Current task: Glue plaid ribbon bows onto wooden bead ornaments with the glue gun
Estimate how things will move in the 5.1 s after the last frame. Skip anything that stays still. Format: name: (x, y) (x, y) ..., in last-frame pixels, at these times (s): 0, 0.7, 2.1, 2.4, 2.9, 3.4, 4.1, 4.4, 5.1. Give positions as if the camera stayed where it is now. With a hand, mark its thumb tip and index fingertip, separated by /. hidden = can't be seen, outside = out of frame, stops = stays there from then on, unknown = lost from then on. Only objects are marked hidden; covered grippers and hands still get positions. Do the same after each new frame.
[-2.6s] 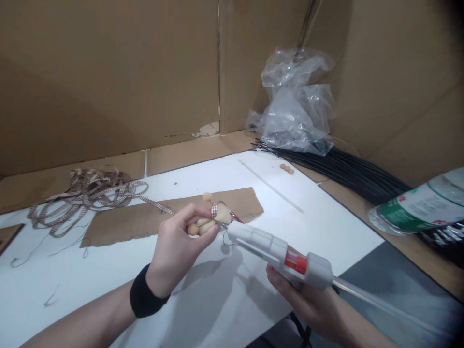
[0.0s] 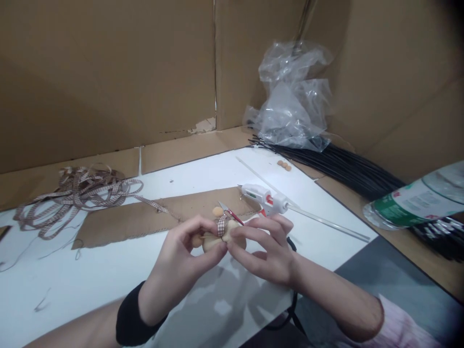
brown bow ornament with plaid ribbon and beads: (222, 234) (224, 236) (221, 234) (223, 231) (226, 223) (231, 216) (229, 216) (221, 222) (221, 223)
left hand: (224, 243)/(218, 236) (227, 246)/(222, 240) (221, 237)/(221, 239) (223, 233)/(221, 243) (218, 228)/(207, 244) (210, 223)/(207, 229) (221, 228)/(226, 227) (220, 223)/(218, 230) (224, 223)/(220, 235)
right hand: (239, 242)/(231, 250) (237, 245)/(230, 253) (226, 236)/(225, 248) (223, 233)/(226, 233) (229, 216)/(231, 223) (229, 215)/(241, 219) (228, 214)/(241, 220) (223, 218)/(229, 224) (224, 219)/(225, 228)

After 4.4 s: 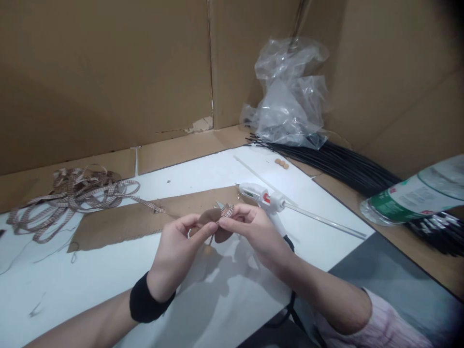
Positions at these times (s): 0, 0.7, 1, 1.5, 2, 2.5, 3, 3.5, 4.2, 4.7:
brown bow ornament with plaid ribbon and beads: (218, 222) (218, 223) (216, 223) (194, 213) (193, 215) (199, 221) (210, 241) (210, 248) (212, 220) (204, 216)
red thread snips: (220, 207) (220, 207) (220, 207) (226, 214) (228, 216) (243, 237) (238, 241) (232, 242) (242, 195) (225, 188)
left hand: (217, 223)/(215, 230) (221, 223)/(217, 235) (218, 223)/(213, 235) (197, 211)/(191, 227) (184, 212)/(191, 230) (197, 225)/(190, 217) (201, 242)/(193, 243) (202, 249)/(194, 251) (205, 225)/(208, 218) (194, 219)/(202, 205)
right hand: (219, 218)/(225, 224) (220, 218)/(222, 228) (221, 218)/(224, 228) (226, 219)/(227, 208) (238, 222)/(235, 220) (251, 233)/(244, 247) (241, 245)/(246, 261) (231, 250)/(236, 266) (221, 214)/(229, 223) (207, 202)/(215, 210)

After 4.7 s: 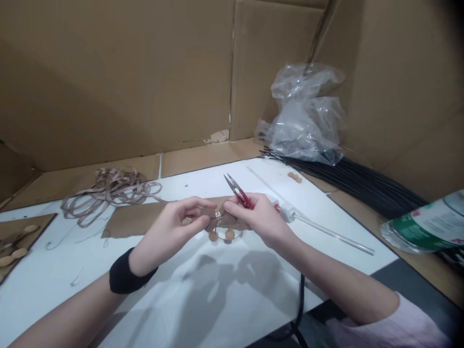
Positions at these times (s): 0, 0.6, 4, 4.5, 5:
brown bow ornament with plaid ribbon and beads: (219, 217) (91, 217) hidden hidden hidden
red thread snips: (239, 193) (235, 232) hidden (221, 250) (221, 248)
left hand: (211, 218)/(218, 207) (84, 231)/(86, 225) unknown
right hand: (223, 204)/(229, 212) (220, 239)/(229, 248) unknown

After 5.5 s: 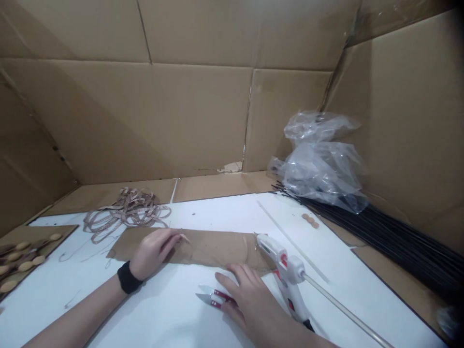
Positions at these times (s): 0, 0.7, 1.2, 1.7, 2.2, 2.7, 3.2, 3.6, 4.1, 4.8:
tangled bundle of plaid ribbon: (128, 212) (140, 207) (127, 170) (149, 195) stops
brown bow ornament with bead: hidden hidden hidden hidden (251, 187) (251, 187) (246, 188) (221, 199) (228, 207) (222, 237)
left hand: (176, 239)/(178, 239) (141, 205)/(141, 199) (123, 159)/(123, 156) (42, 210)/(45, 199) outside (229, 196)/(230, 191) (253, 192)/(256, 188) (225, 207)/(231, 201) (231, 210)/(230, 211) (225, 241)/(222, 240)
right hand: (223, 301)/(215, 280) (227, 298)/(221, 283) (228, 298)/(220, 278) (231, 300)/(223, 280) (229, 301)/(225, 280) (225, 300)/(221, 284) (221, 305)/(227, 288) (224, 310)/(225, 300) (370, 345)/(352, 340) (257, 190)/(257, 184)

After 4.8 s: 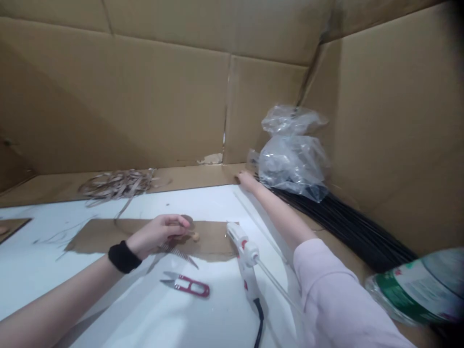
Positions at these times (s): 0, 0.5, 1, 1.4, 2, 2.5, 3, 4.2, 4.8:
white hot glue gun: (244, 246) (244, 246) (244, 246) (244, 246) (244, 246) (244, 247) (236, 292) (222, 324) (263, 304)
brown bow ornament with bead: (188, 227) (175, 233) (174, 240) (163, 236) stops
tan wooden bead: (238, 177) (254, 186) outside (141, 283) (150, 265) (150, 263) (153, 259) (154, 260) (155, 253)
left hand: (190, 231)/(188, 230) (182, 240)/(181, 240) (177, 244)/(178, 248) (166, 250)/(175, 251) (171, 271)/(173, 264) (173, 265)/(177, 256) (171, 255)/(180, 251) (172, 261)/(180, 255) (171, 254)/(177, 252)
right hand: (232, 183)/(233, 177) (260, 170)/(255, 172) outside (185, 260)/(177, 273) (187, 277)/(184, 280) (239, 270)/(248, 256) (226, 319)/(222, 286) outside/(212, 345) (246, 322)/(241, 295)

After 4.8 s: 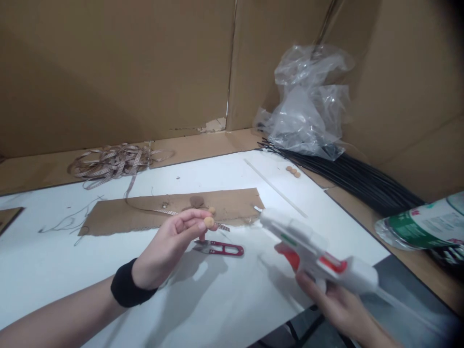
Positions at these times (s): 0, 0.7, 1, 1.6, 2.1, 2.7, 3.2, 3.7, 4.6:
white hot glue gun: (318, 253) (274, 209) stops
brown bow ornament with bead: (198, 203) (198, 203) (198, 203) (198, 203) (200, 207) (202, 215) (201, 222) (201, 222) (203, 225)
tan wooden bead: (210, 222) (207, 221) (209, 228) (218, 239) (225, 228) (217, 222) (215, 222) (215, 224) (212, 229)
left hand: (209, 222)/(213, 220) (207, 221)/(212, 214) (211, 228)/(213, 224) (217, 243)/(224, 235) (204, 219)/(212, 214) (203, 218)/(209, 217) (203, 222)/(203, 221) (203, 223)/(203, 221) (202, 228)/(206, 227)
right hand: (293, 268)/(279, 248) (267, 229)/(266, 215) (292, 269)/(301, 276) (222, 246)/(215, 239) (226, 237)/(226, 229) (219, 228)/(213, 221) (221, 229)/(215, 223) (220, 229)/(215, 224) (215, 232)/(211, 231)

